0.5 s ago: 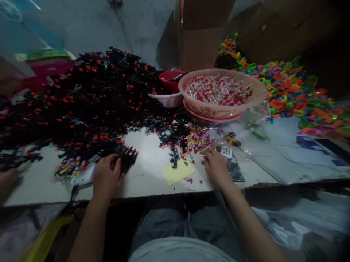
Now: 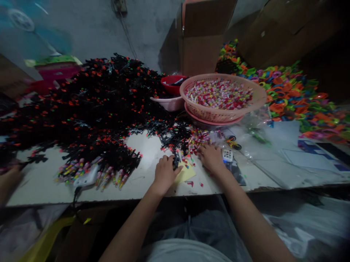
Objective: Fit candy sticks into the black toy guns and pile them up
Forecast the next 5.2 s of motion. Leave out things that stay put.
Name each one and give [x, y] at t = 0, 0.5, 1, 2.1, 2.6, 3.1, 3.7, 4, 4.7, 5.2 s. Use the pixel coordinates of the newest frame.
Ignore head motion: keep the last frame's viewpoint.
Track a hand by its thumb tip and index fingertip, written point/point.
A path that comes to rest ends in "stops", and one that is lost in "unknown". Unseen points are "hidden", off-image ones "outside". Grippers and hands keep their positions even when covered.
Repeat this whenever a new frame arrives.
black toy gun: [176, 160] [164, 157] [154, 171] [161, 188] [163, 189] [135, 162] [143, 158] hidden hidden hidden
candy stick: hidden [193, 164] [197, 183] [183, 194] [180, 200] hidden hidden hidden hidden hidden
candy stick: hidden hidden hidden hidden hidden hidden [194, 165] [194, 167] [192, 176] [200, 185]
left hand: [178, 166]/[172, 157] [163, 164]/[164, 162] [161, 181]/[160, 177] [177, 195]/[170, 188] [177, 193]/[176, 190] [144, 168]/[141, 166] [147, 158]/[144, 151] [167, 147]/[165, 142] [171, 172]/[169, 167] [170, 170]/[168, 167]
right hand: [200, 153]/[199, 151] [194, 171]/[192, 169] [196, 180]/[203, 183] [186, 200]/[184, 198] [180, 200]/[183, 201] [184, 175]/[185, 167] [199, 167]/[195, 164] [196, 175]/[192, 172] [186, 177]/[186, 173] [193, 184]/[194, 184]

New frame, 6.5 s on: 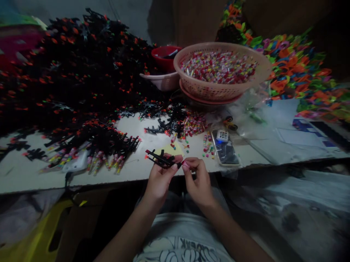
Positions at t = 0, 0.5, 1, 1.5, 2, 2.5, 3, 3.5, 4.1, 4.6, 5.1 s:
black toy gun: [162, 159] [160, 160] [129, 140] hidden hidden hidden hidden hidden hidden hidden hidden
black toy gun: hidden hidden [154, 130] [154, 130] [153, 129] [161, 153] [159, 153] [160, 158] [158, 161] [118, 135] hidden
black toy gun: hidden hidden hidden hidden hidden [172, 150] [182, 146] stops
candy stick: hidden hidden [210, 148] [204, 149] [199, 149] [181, 157] [181, 160] [181, 165] [175, 169] hidden hidden
left hand: [178, 165]/[170, 156] [178, 164]/[170, 157] [133, 145]/[131, 139] [146, 142]/[146, 133] [152, 132]/[151, 125] [163, 150]/[162, 149] [170, 157]/[160, 148] [171, 162]/[162, 153] [170, 162]/[164, 158] [126, 141]/[121, 135] [173, 150]/[176, 141]
right hand: [186, 167]/[186, 167] [179, 170]/[178, 171] [205, 151]/[206, 146] [198, 141]/[200, 140] [199, 151]/[197, 149] [177, 157]/[174, 153] [186, 159]/[184, 155] [183, 164]/[181, 164] [175, 171]/[176, 171] [196, 139]/[194, 135] [199, 138]/[198, 136]

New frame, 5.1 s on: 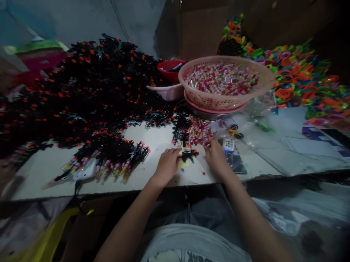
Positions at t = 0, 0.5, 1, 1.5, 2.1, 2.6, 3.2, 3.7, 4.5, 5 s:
black toy gun: [188, 155] [168, 157] [164, 168] [165, 168] [165, 171] [114, 152] hidden hidden hidden hidden
black toy gun: hidden hidden hidden hidden hidden hidden [175, 137] [172, 157] [164, 170] [166, 172]
candy stick: [208, 146] [192, 169] [187, 174] [185, 175] [181, 177] hidden hidden hidden hidden hidden
candy stick: hidden hidden hidden hidden hidden hidden [195, 155] [194, 158] [184, 175] [185, 177]
left hand: [178, 159]/[181, 150] [179, 162]/[177, 159] [181, 173]/[178, 167] [181, 175]/[177, 169] [179, 174]/[178, 171] [121, 153]/[112, 147] [175, 141]/[172, 135] [162, 159]/[165, 155] [177, 176]/[173, 170] [178, 177]/[173, 172]
right hand: [205, 147]/[204, 145] [194, 171]/[193, 169] [190, 176]/[188, 174] [188, 178]/[187, 179] [180, 180]/[183, 181] [189, 148]/[188, 144] [198, 157]/[195, 155] [187, 161]/[189, 150] [187, 178]/[184, 176] [190, 179]/[184, 180]

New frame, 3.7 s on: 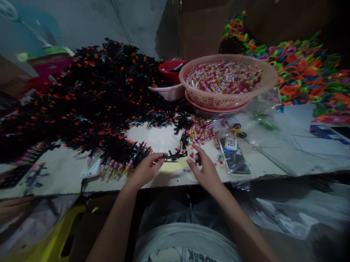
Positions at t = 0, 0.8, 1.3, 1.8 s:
black toy gun: [174, 156] [165, 168] [168, 170] [165, 172]
candy stick: [196, 157] [186, 173] stops
left hand: [164, 158]/[167, 154] [178, 174]/[175, 169] [179, 176]/[175, 170] [176, 176]/[173, 172]
right hand: [189, 160]/[190, 149] [188, 176]/[185, 175] [191, 177]/[185, 179] [186, 179]/[182, 175]

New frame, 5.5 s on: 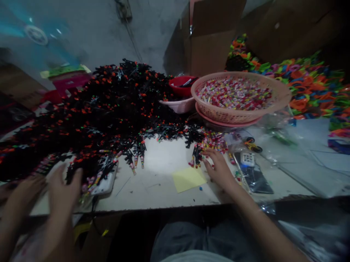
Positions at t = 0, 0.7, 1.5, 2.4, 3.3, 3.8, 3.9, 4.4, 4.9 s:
black toy gun: hidden hidden hidden hidden hidden hidden hidden [166, 176] [179, 185]
candy stick: hidden hidden hidden hidden hidden hidden hidden [211, 172] [203, 191]
bunch of black toy guns: hidden [173, 128] [183, 166] [186, 167] stops
left hand: [97, 163]/[88, 155] [172, 126]/[166, 122] [164, 159]/[163, 150] [129, 172]/[124, 165] [89, 170]/[83, 162] [138, 172]/[133, 162] [162, 176]/[160, 166] [173, 180]/[171, 175] [199, 191]/[194, 184]
right hand: [202, 160]/[199, 155] [198, 186]/[193, 182] [206, 173]/[203, 165] [195, 192]/[190, 184] [196, 192]/[191, 185] [213, 175]/[209, 168] [205, 173]/[201, 167] [209, 174]/[208, 173] [207, 194]/[198, 184]

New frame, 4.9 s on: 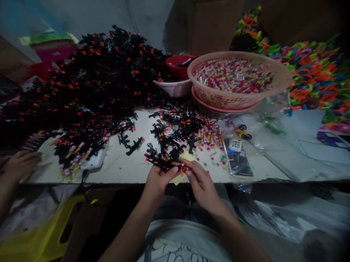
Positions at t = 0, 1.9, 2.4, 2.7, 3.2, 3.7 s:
bunch of candy-filled toy guns: [75, 151] [82, 138] [76, 153] stops
left hand: [179, 168]/[176, 162] [87, 135]/[68, 131] [192, 178]/[193, 163] [189, 173]/[190, 163] [195, 166]/[202, 158] [204, 170]/[209, 159]
right hand: [187, 171]/[180, 162] [205, 126]/[209, 121] [192, 132]/[194, 127] [211, 133]/[206, 129] [219, 165]/[217, 155] [216, 166]/[214, 153]

